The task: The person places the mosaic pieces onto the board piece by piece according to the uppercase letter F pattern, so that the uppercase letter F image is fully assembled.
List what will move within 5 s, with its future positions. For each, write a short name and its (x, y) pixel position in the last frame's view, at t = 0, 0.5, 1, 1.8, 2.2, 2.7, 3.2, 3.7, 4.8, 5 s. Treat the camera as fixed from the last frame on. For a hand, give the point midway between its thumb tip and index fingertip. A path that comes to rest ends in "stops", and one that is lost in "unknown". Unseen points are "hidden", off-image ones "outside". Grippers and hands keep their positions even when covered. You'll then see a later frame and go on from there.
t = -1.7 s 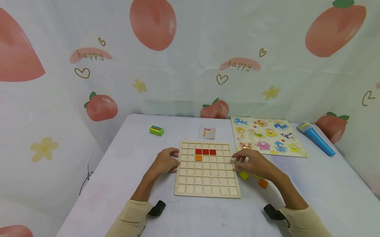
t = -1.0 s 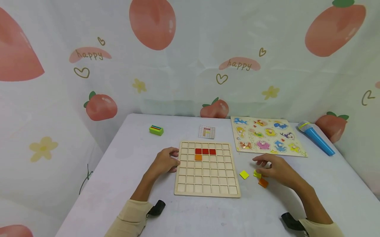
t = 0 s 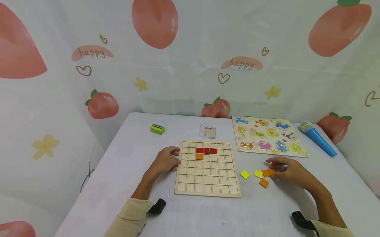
orange square tile: (272, 171) (274, 172) (274, 171) (264, 166) (256, 165) (244, 164) (234, 162) (222, 163) (204, 163) (202, 164)
right hand: (267, 171) (271, 172) (272, 173) (262, 168) (253, 168) (242, 165) (231, 165) (219, 165) (201, 165) (199, 166)

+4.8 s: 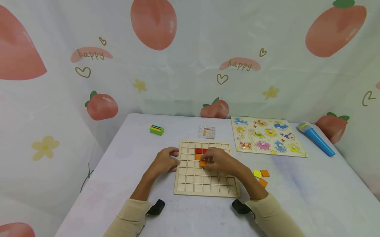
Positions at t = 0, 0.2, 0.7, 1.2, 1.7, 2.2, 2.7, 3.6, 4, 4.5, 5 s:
right hand: (200, 166) (198, 166) (195, 166) (196, 166) (203, 164) (218, 165) (235, 166) (255, 167) (259, 169) (261, 172) (261, 173)

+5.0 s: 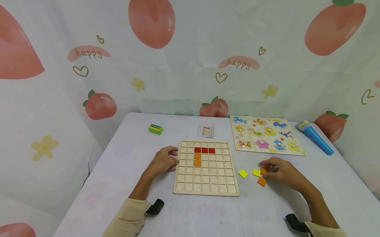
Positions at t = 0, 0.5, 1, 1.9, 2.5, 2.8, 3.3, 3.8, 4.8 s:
orange square tile: (264, 171) (264, 171) (264, 170) (252, 168) (241, 166) (234, 166) (224, 165) (214, 166) (198, 168)
right hand: (260, 172) (261, 173) (260, 172) (249, 169) (239, 168) (232, 168) (221, 167) (211, 169) (194, 171)

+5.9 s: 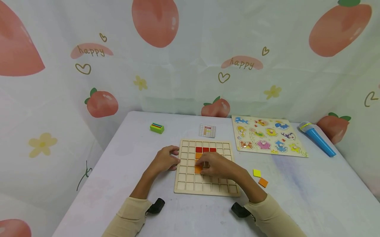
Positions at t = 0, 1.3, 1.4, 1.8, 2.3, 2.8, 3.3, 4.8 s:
orange square tile: (263, 182) (263, 182) (263, 182) (263, 182) (263, 182) (263, 182) (262, 183) (257, 175)
right hand: (196, 172) (223, 166) (225, 166) (237, 166) (248, 169) (256, 175) (260, 181) (255, 179)

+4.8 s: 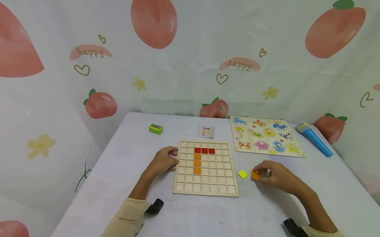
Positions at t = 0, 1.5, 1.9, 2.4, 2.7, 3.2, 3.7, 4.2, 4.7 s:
orange square tile: (255, 175) (227, 175) (219, 175) (211, 176) (205, 177) (199, 177) stops
right hand: (253, 179) (224, 177) (217, 179) (207, 179) (201, 180) (195, 180) (195, 181) (201, 179) (216, 178)

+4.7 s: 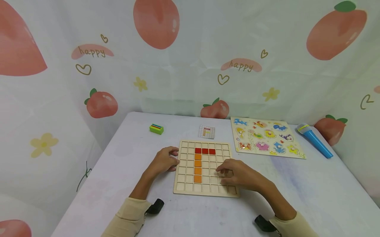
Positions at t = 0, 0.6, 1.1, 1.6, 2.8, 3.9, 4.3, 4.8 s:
yellow square tile: (244, 174) (244, 174) (244, 174) (245, 176) (239, 171) (219, 165) (212, 164) (208, 163)
right hand: (217, 179) (233, 177) (240, 175) (241, 176) (237, 172) (217, 167) (211, 166) (206, 165)

